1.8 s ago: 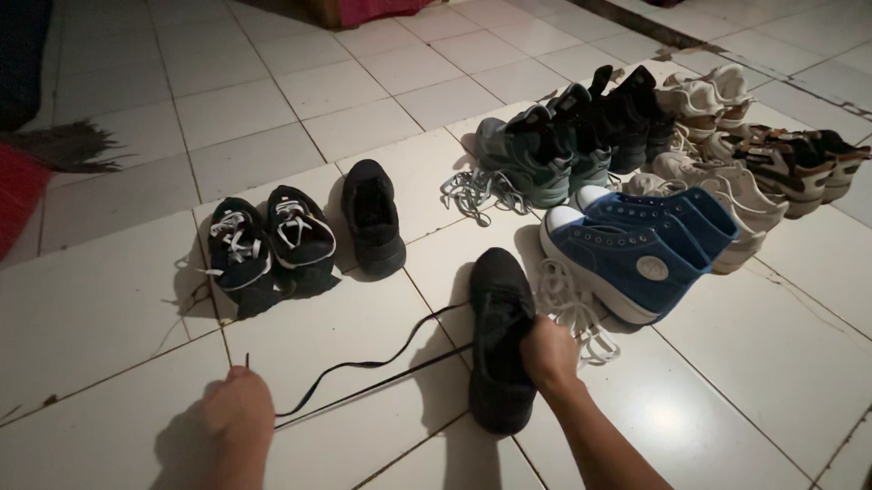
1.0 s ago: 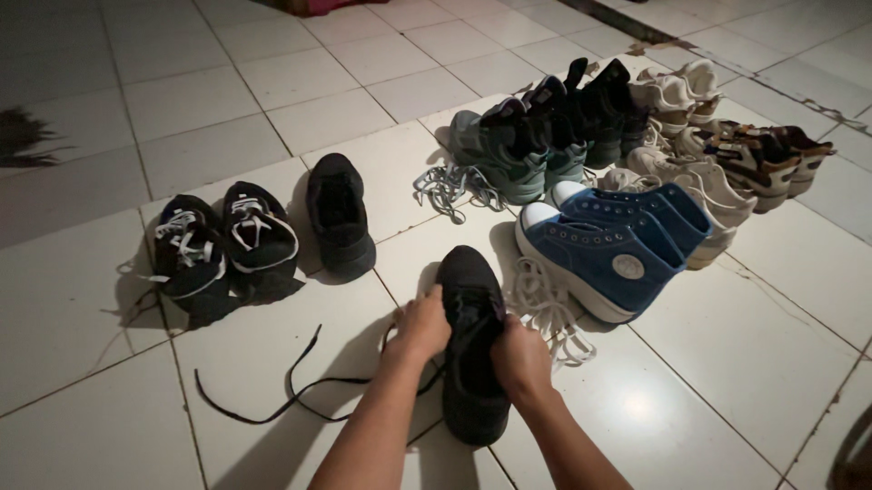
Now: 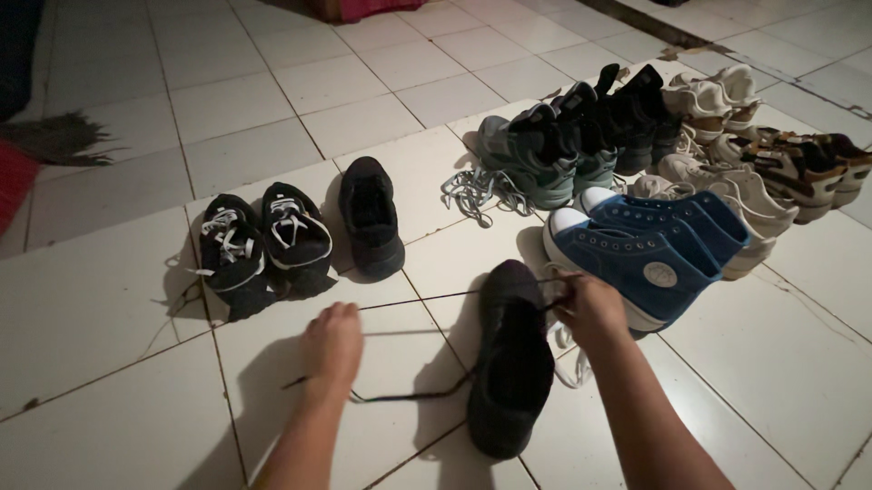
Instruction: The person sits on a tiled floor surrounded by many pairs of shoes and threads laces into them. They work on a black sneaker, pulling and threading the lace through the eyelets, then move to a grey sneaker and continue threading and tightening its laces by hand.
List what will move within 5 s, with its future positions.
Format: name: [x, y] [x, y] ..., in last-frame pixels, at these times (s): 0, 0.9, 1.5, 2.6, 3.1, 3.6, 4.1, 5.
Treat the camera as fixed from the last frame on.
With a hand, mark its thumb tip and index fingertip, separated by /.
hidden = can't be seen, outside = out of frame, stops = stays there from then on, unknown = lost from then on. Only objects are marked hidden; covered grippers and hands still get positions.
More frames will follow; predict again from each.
black sneaker: [511, 358] [500, 367] [500, 378] [495, 374] [492, 378] [494, 381] [497, 385] [491, 379]
black shoelace: [436, 298] [412, 298] [393, 396] [388, 398] [390, 399] [396, 402] [394, 398] [390, 397]
left hand: [350, 317]/[352, 311] [454, 323]/[453, 315] [471, 329]/[479, 323] [470, 332]/[462, 327] [480, 330]/[482, 329] [476, 337]/[478, 332] [482, 333]/[487, 323] [478, 330]/[463, 326]
right hand: [573, 279]/[559, 277] [488, 337]/[493, 332] [484, 349]/[482, 336] [489, 349]/[494, 351] [486, 348]/[483, 345] [489, 352]/[478, 342] [494, 347]/[484, 339] [485, 342]/[478, 339]

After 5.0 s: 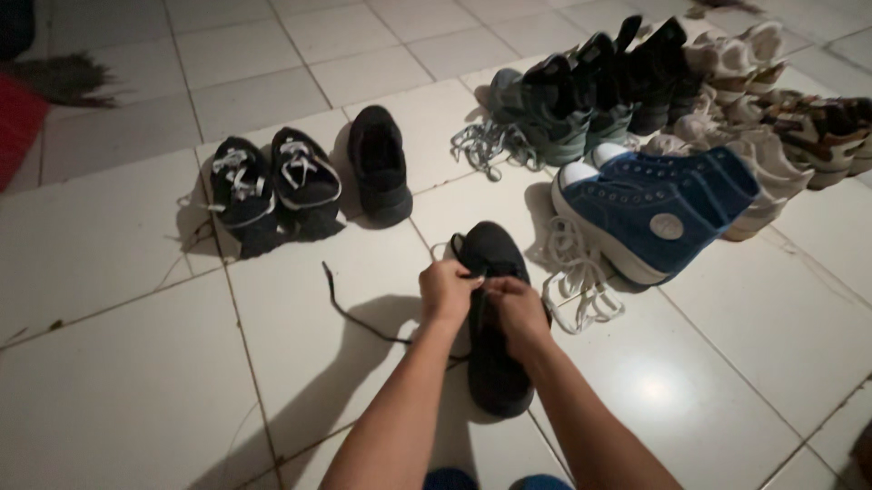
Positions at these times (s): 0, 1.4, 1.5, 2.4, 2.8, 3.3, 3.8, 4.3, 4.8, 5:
black shoelace: [395, 340] [401, 342] [401, 340] [537, 312] [578, 323] [553, 301] [550, 308] [563, 312] [553, 324] [526, 291]
left hand: [482, 278]/[468, 274] [481, 296]/[476, 295] [476, 296]/[471, 296] [461, 289]/[447, 270] [459, 287]/[439, 260] [458, 289]/[435, 260] [467, 284]/[458, 274] [460, 286]/[462, 270] [506, 286]/[490, 279] [501, 304]/[490, 290]
right hand: [489, 290]/[482, 286] [501, 284]/[496, 285] [509, 280]/[503, 280] [559, 287]/[555, 276] [501, 290]/[495, 286] [602, 315]/[592, 309] [582, 325]/[579, 324] [610, 328]/[607, 332] [567, 324]/[557, 311] [532, 308]/[526, 295]

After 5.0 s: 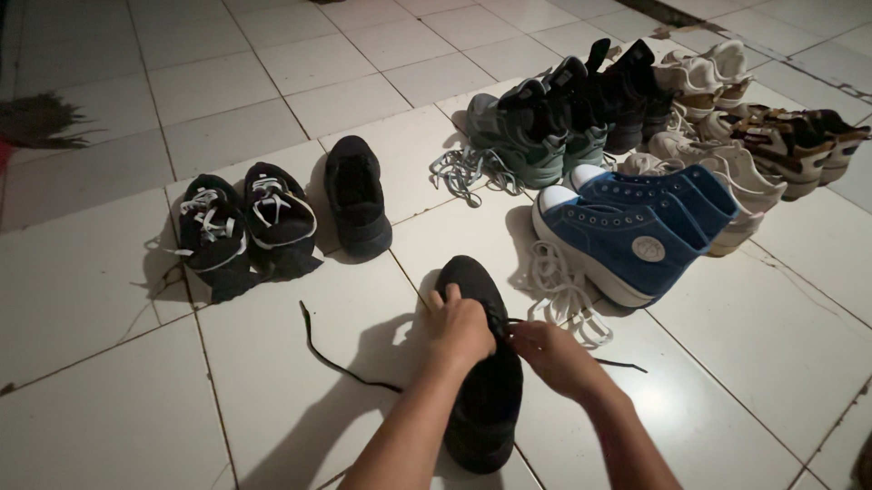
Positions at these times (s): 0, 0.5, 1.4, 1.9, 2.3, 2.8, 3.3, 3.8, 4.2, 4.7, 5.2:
black sneaker: [484, 365] [479, 366] [442, 346] [461, 348] [477, 357] [477, 357] [483, 359] stops
black shoelace: [510, 324] [503, 320] [514, 315] [498, 293] [508, 285] [487, 260] [509, 279] [516, 271] [519, 283] [517, 288] [431, 313]
left hand: [485, 340]/[473, 325] [479, 287]/[471, 301] [292, 230]/[289, 256] [448, 331]/[413, 347] [509, 286]/[513, 236] [404, 210]/[409, 213] [501, 322]/[480, 323] [506, 338]/[500, 324] [504, 338]/[498, 323] [498, 331]/[498, 324] [494, 328]/[491, 328]
right hand: [517, 343]/[510, 328] [516, 330]/[517, 331] [581, 326]/[576, 331] [533, 294]/[529, 306] [530, 281]/[518, 279] [574, 316]/[566, 316] [533, 315]/[527, 311] [529, 312]/[528, 308] [522, 319]/[523, 315] [519, 319]/[524, 322] [504, 359]/[518, 322]

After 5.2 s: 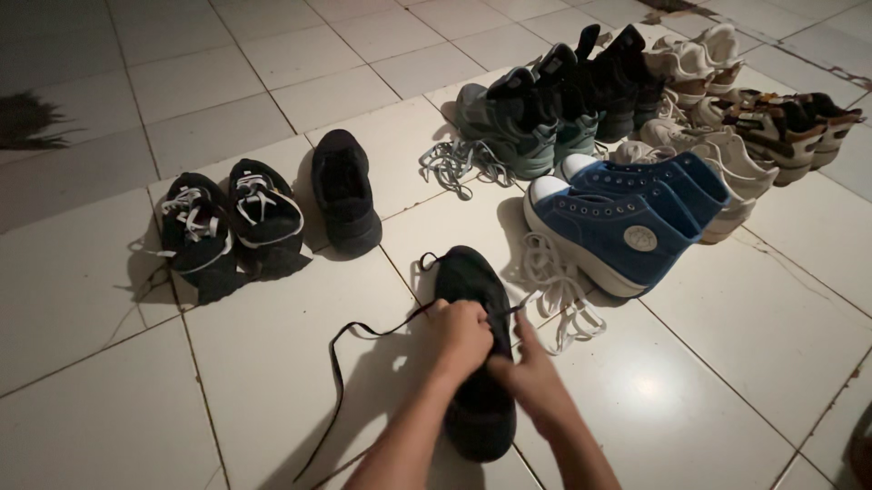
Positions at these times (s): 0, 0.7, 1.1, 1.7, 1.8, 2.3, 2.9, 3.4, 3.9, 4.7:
black sneaker: [482, 357] [505, 332] [506, 329] [510, 331] [512, 335] [511, 336] [516, 339] [520, 337] [509, 335] [510, 335]
black shoelace: [422, 310] [416, 337] [384, 349] [380, 344] [377, 346] [378, 343] [381, 338] [382, 330] [384, 338] [443, 322]
left hand: [487, 324]/[484, 324] [368, 308]/[360, 314] [269, 371]/[267, 373] [499, 290]/[500, 289] [508, 297]/[512, 295] [507, 301]/[510, 302] [519, 314]/[518, 314] [524, 310]/[517, 316] [495, 300]/[494, 301] [490, 266]/[480, 274]
right hand: [497, 356]/[512, 318] [543, 347]/[532, 327] [543, 344]/[533, 316] [537, 297]/[532, 287] [531, 296]/[526, 285] [522, 293]/[520, 295] [539, 311]/[532, 306] [546, 296]/[547, 292] [527, 319]/[534, 297] [517, 302]/[513, 269]

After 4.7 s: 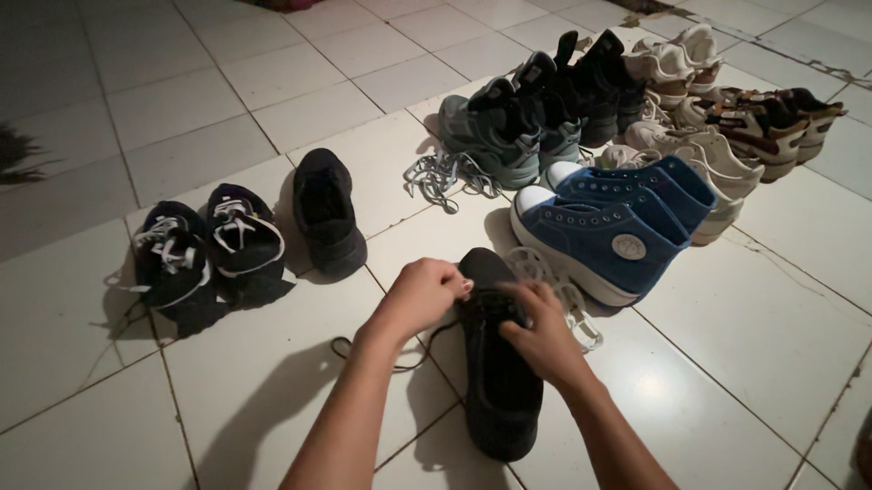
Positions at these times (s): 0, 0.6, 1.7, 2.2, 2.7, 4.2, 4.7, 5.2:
black shoelace: [425, 347] [405, 322] [404, 288] [410, 302] [413, 311] [541, 330] [555, 349] [537, 352]
left hand: [470, 286]/[461, 294] [325, 306]/[328, 312] [460, 300]/[456, 294] [466, 309]/[465, 309] [466, 315]/[465, 315] [452, 345]/[427, 320] [469, 346]/[424, 305] [471, 343]/[422, 307]
right hand: [502, 322]/[496, 286] [536, 280]/[537, 279] [499, 355]/[489, 320] [502, 355]/[494, 320] [498, 335]/[490, 320] [616, 351]/[609, 347] [587, 333]/[595, 317] [552, 342]/[543, 336]

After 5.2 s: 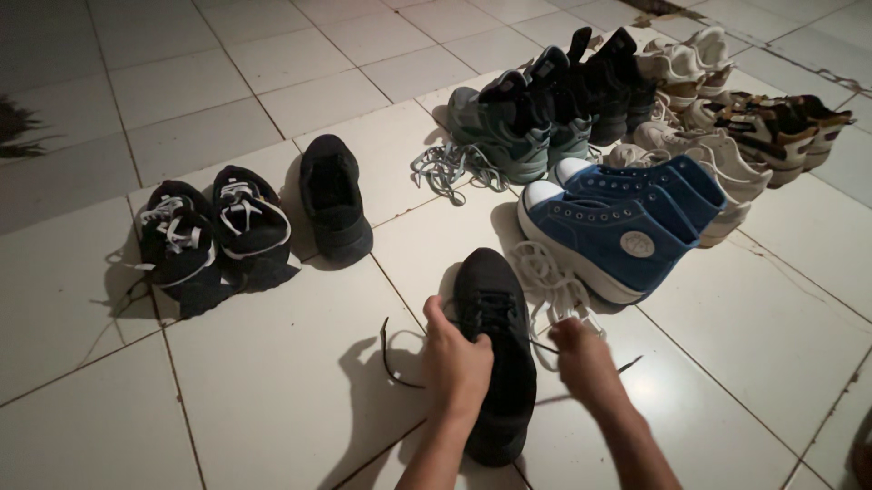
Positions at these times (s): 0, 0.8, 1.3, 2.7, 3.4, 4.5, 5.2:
black shoelace: [542, 346] [542, 385] [509, 318] [506, 330] [494, 309] [516, 321] [507, 307]
left hand: [481, 334]/[434, 296] [481, 307]/[476, 314] [494, 330]/[473, 327] [490, 354]/[485, 343] [491, 361]/[489, 344] [485, 320]/[491, 307] [509, 329]/[506, 333]
right hand: [558, 336]/[549, 330] [531, 344]/[532, 337] [518, 331]/[519, 324] [523, 343]/[522, 331] [506, 313]/[511, 306] [533, 325]/[519, 319] [524, 326]/[521, 320]

